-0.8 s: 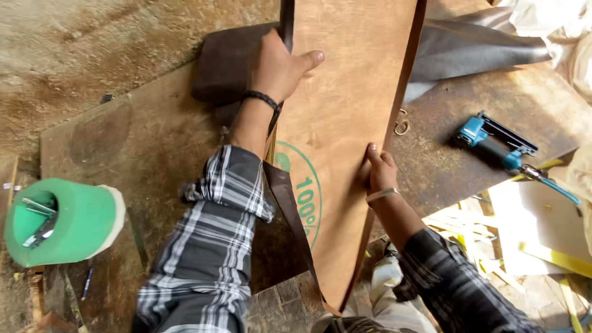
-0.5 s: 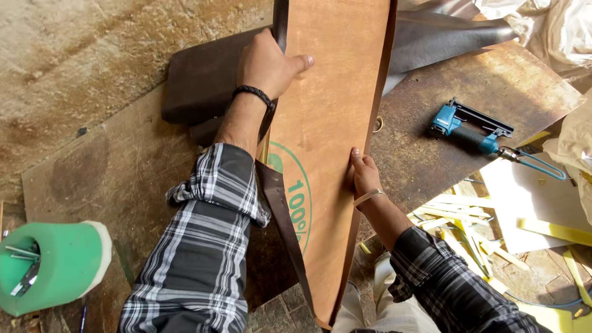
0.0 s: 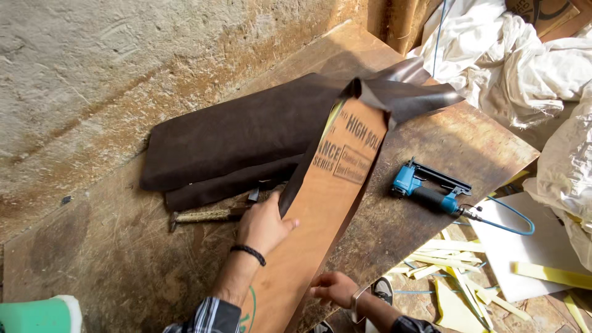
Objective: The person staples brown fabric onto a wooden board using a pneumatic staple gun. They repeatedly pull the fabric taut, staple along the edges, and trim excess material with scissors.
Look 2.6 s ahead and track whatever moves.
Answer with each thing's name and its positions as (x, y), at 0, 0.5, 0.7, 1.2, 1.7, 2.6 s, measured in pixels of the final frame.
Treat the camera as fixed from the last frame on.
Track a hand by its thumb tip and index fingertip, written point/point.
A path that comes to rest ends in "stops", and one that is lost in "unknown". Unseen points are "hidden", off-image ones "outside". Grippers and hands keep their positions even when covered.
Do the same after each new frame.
wooden board with brown fabric cover: (298, 236) (306, 233) (318, 218) (333, 193) (330, 193) (328, 211)
blue pneumatic staple gun: (428, 188) (428, 188) (428, 188) (428, 188) (428, 188) (398, 130)
left hand: (299, 220)/(281, 195) (327, 183)/(317, 148) (337, 123)/(342, 118) (356, 106)/(366, 103) (360, 119)/(359, 104) (361, 126)/(363, 105)
right hand: (314, 279)/(314, 280) (359, 136)/(368, 126) (359, 121)/(364, 116) (359, 127)/(363, 127) (379, 164)/(384, 166) (396, 140)/(394, 133)

